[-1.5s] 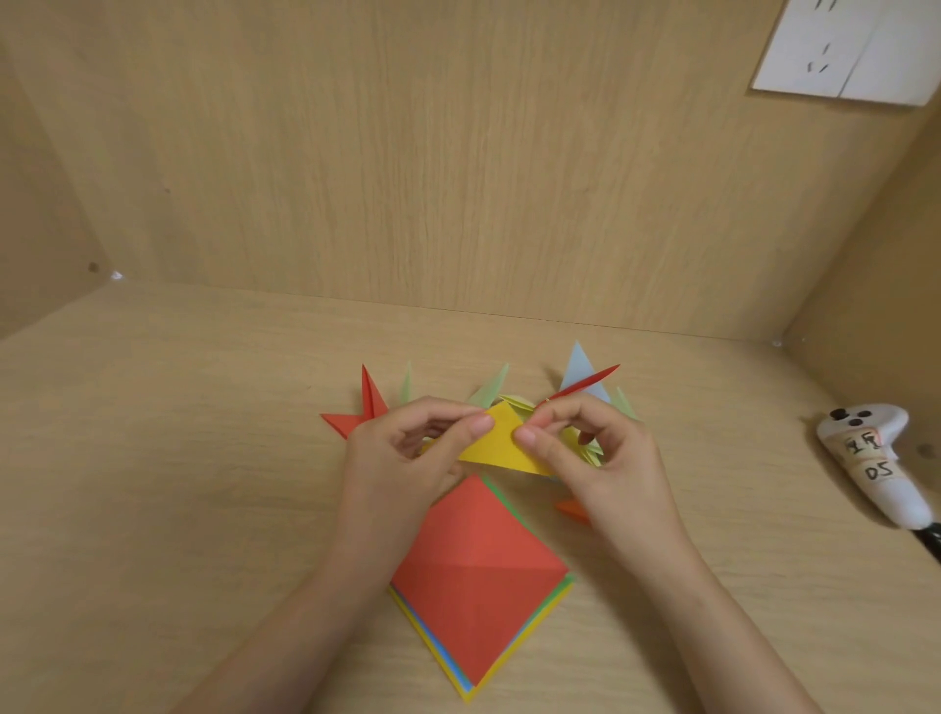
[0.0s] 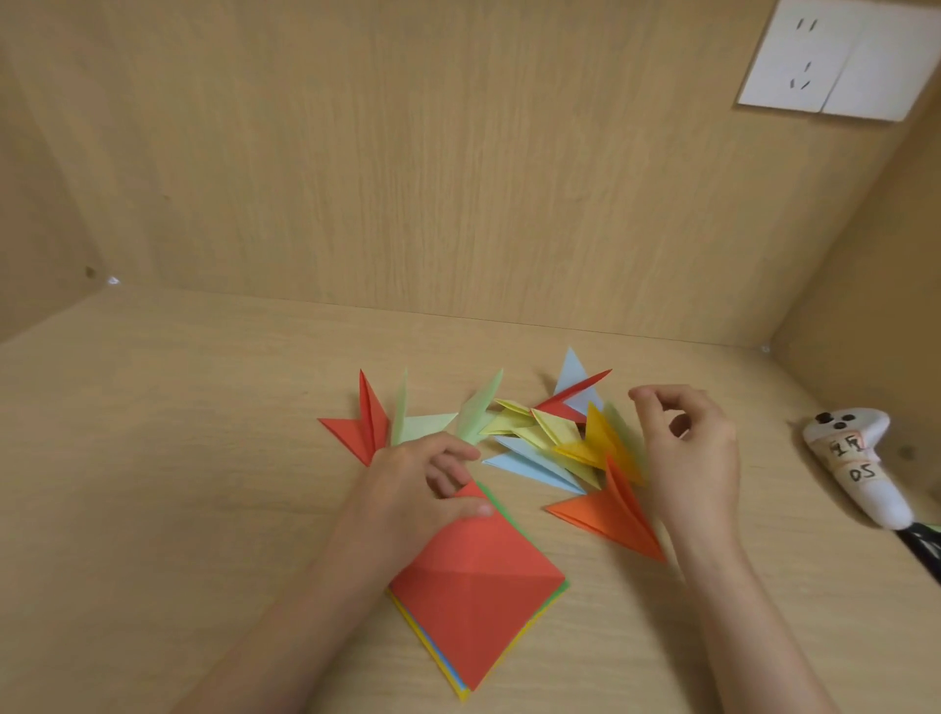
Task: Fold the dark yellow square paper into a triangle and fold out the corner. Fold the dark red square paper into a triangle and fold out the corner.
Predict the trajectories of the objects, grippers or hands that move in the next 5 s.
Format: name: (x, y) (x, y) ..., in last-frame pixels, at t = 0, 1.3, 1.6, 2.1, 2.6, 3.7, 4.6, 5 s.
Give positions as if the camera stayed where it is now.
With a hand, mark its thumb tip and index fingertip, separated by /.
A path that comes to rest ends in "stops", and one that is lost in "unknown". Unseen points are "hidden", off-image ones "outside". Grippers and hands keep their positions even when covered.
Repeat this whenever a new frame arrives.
dark red paper: (476, 577) (482, 439) (500, 428) (507, 418) (483, 459) (506, 415) (491, 453) (504, 454)
left hand: (493, 513)/(487, 458) (460, 411)/(470, 405) (462, 392)/(496, 414) (498, 445)/(494, 420) (480, 434)/(476, 425) (480, 440)/(487, 442) (472, 417)/(466, 407) (480, 425)/(474, 415)
right hand: (645, 390)/(630, 394) (520, 472)/(491, 444) (515, 448)/(516, 451) (535, 432)/(542, 386) (509, 449)/(518, 392) (526, 441)/(522, 435) (513, 445)/(510, 424) (524, 437)/(519, 434)

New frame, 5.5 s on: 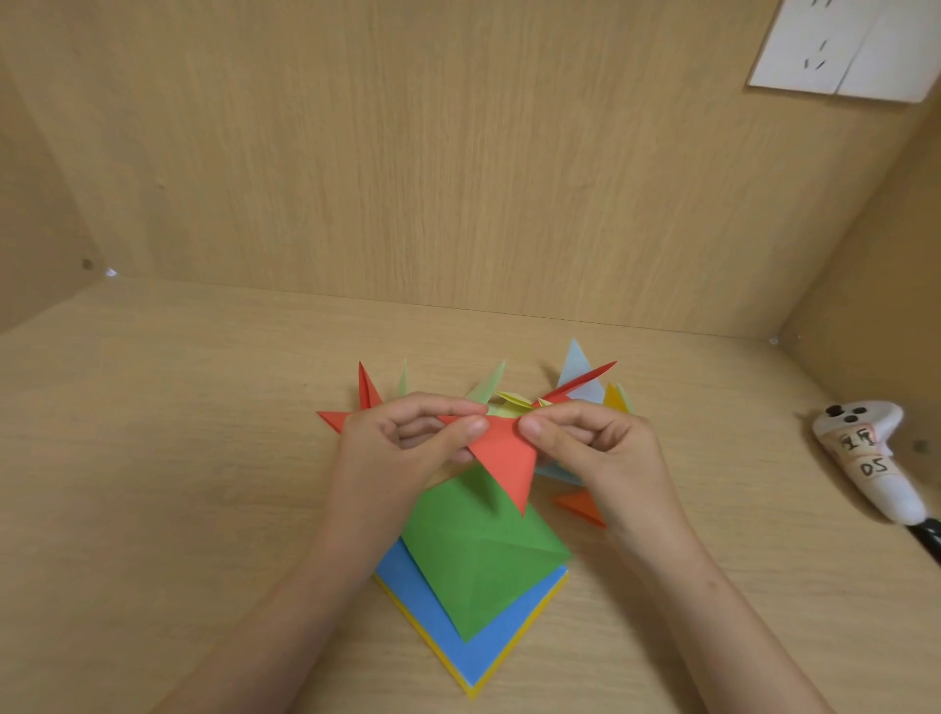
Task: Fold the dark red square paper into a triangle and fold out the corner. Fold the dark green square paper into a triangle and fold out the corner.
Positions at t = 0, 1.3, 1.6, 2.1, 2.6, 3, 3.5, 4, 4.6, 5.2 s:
dark red paper: (506, 453) (488, 476) (484, 482) (441, 432) (497, 459) (529, 432) (600, 393) (586, 434) (573, 508) (573, 508)
dark green paper: (476, 548) (476, 548) (476, 548) (476, 548) (476, 548) (476, 548) (485, 546) (477, 550) (477, 473) (478, 435)
left hand: (487, 424)/(490, 409) (496, 432)/(503, 434) (490, 425)/(488, 431) (435, 382)/(434, 387) (503, 429)/(500, 431) (493, 430)/(487, 428) (509, 485)/(497, 454) (480, 500)/(485, 437) (463, 409)/(452, 373) (468, 417)/(472, 398)
right hand: (525, 428)/(518, 427) (493, 450)/(493, 469) (485, 456)/(482, 469) (507, 434)/(505, 451) (501, 438)/(509, 444) (541, 409)/(543, 413) (631, 377)/(619, 368) (620, 396)/(606, 379) (508, 440)/(507, 393) (576, 459)/(497, 427)

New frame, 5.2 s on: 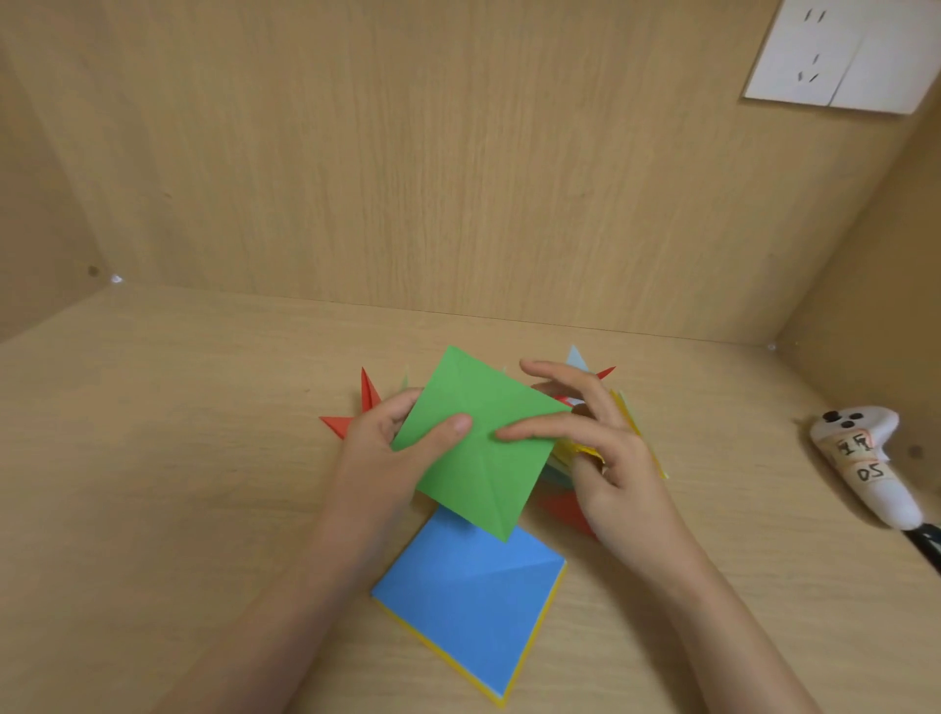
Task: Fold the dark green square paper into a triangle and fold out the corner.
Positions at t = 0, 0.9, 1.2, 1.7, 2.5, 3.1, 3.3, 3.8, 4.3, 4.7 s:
dark green paper: (479, 440) (501, 420) (501, 419) (487, 422) (477, 469) (452, 439) (432, 419) (449, 431) (482, 439) (503, 475)
left hand: (469, 422)/(473, 404) (515, 455)/(507, 408) (501, 448)/(505, 429) (485, 428)/(486, 424) (512, 454)/(495, 462) (474, 423)/(465, 427) (443, 392)/(438, 402) (463, 407)/(463, 426) (522, 469)/(500, 398) (536, 511)/(526, 429)
right hand: (576, 464)/(497, 433) (515, 435)/(532, 414) (523, 434)/(540, 390) (508, 441)/(542, 368) (483, 468)/(505, 487) (477, 490)/(484, 493) (479, 498)/(483, 499) (512, 442)/(507, 435) (503, 449)/(513, 460) (532, 418)/(535, 426)

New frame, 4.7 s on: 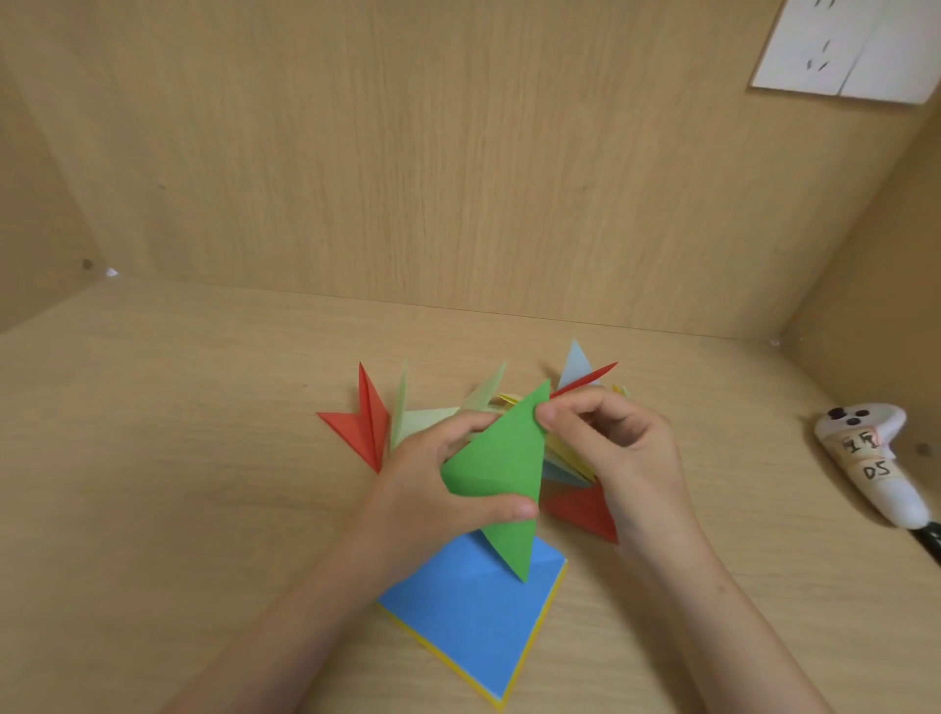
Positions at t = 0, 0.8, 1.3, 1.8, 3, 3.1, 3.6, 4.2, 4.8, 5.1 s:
dark green paper: (503, 473) (477, 444) (496, 411) (494, 445) (502, 446) (502, 445) (501, 455) (483, 478) (428, 420) (462, 455)
left hand: (536, 509)/(527, 426) (477, 422)/(508, 410) (490, 447)/(515, 434) (484, 422)/(495, 390) (488, 423)/(492, 406) (488, 424)/(492, 407) (492, 429)/(495, 415) (512, 448)/(509, 437) (421, 370)/(422, 387) (483, 413)/(476, 425)
right hand: (533, 414)/(535, 423) (500, 461)/(486, 437) (527, 433)/(528, 434) (517, 447)/(525, 429) (517, 437)/(516, 435) (517, 438)/(513, 435) (510, 441)/(515, 440) (487, 460)/(488, 476) (500, 454)/(499, 479) (478, 463)/(486, 423)

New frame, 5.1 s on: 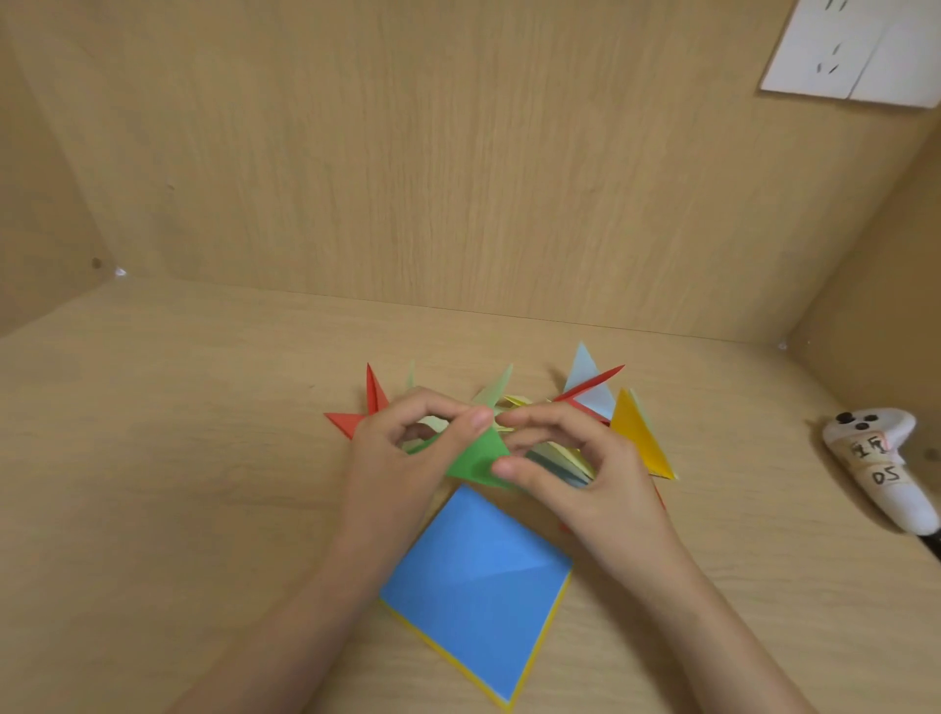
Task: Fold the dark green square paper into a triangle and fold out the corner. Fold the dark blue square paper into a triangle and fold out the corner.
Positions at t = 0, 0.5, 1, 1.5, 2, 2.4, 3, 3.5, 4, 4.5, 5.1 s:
dark green paper: (476, 458) (538, 432) (548, 476) stops
dark blue paper: (478, 587) (480, 587) (486, 571) (506, 469) (484, 430) (491, 427) (516, 434) (507, 454) (498, 420) (510, 413) (472, 438)
left hand: (491, 415)/(485, 427) (515, 511)/(489, 460) (494, 504)/(485, 456) (499, 432)/(479, 393) (464, 410)/(461, 390) (469, 409)/(483, 400) (513, 445)/(510, 413) (499, 428)/(502, 415) (468, 398)/(466, 392) (484, 410)/(471, 417) (495, 419)/(486, 435)
right hand: (487, 464)/(495, 425) (557, 420)/(549, 402) (562, 414)/(548, 412) (514, 440)/(518, 404) (585, 474)/(491, 413) (509, 460)/(495, 445) (521, 440)/(539, 422) (510, 452)/(525, 416) (536, 439)/(546, 385) (518, 427)/(529, 448) (492, 464)/(498, 484)

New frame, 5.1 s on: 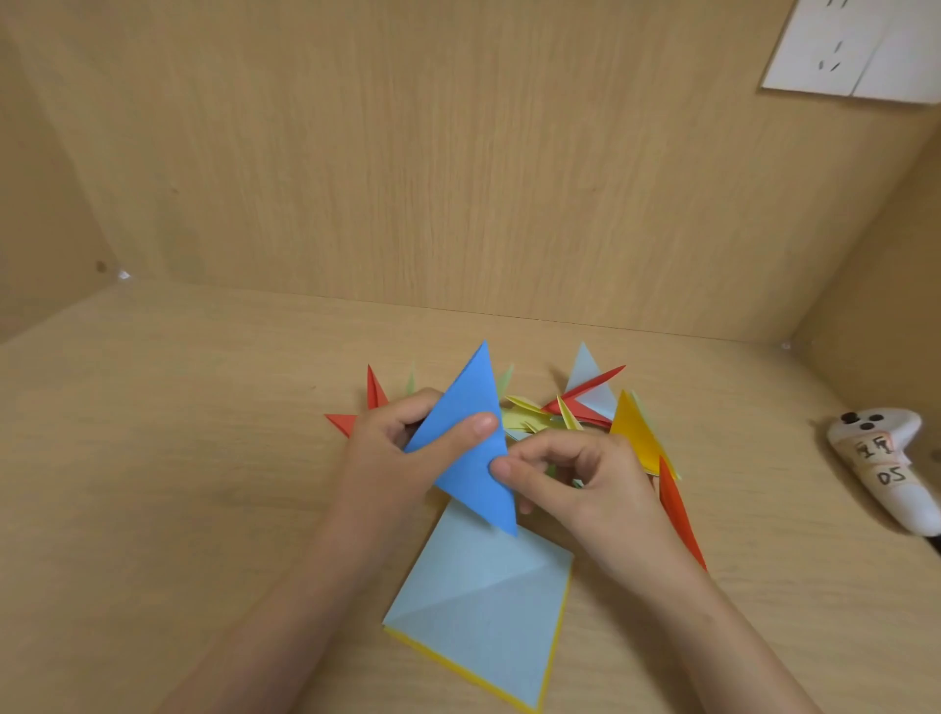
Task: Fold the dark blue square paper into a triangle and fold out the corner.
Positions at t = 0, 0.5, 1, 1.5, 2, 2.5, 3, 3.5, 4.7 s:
dark blue paper: (470, 439) (465, 432) (408, 399) (473, 441) (457, 475) (493, 423) (498, 422) (507, 422) (489, 423)
left hand: (494, 420)/(486, 436) (496, 425)/(485, 449) (433, 374)/(421, 414) (501, 428)/(504, 441) (456, 388)/(462, 395) (483, 409)/(483, 388) (492, 428)/(497, 416) (472, 396)/(510, 414) (484, 416)/(486, 403)
right hand: (492, 465)/(498, 485) (490, 467)/(494, 490) (516, 444)/(514, 471) (493, 462)/(503, 471) (481, 480)/(492, 490) (512, 442)/(517, 447) (510, 455)/(504, 440) (526, 435)/(536, 406) (540, 431)/(503, 401)

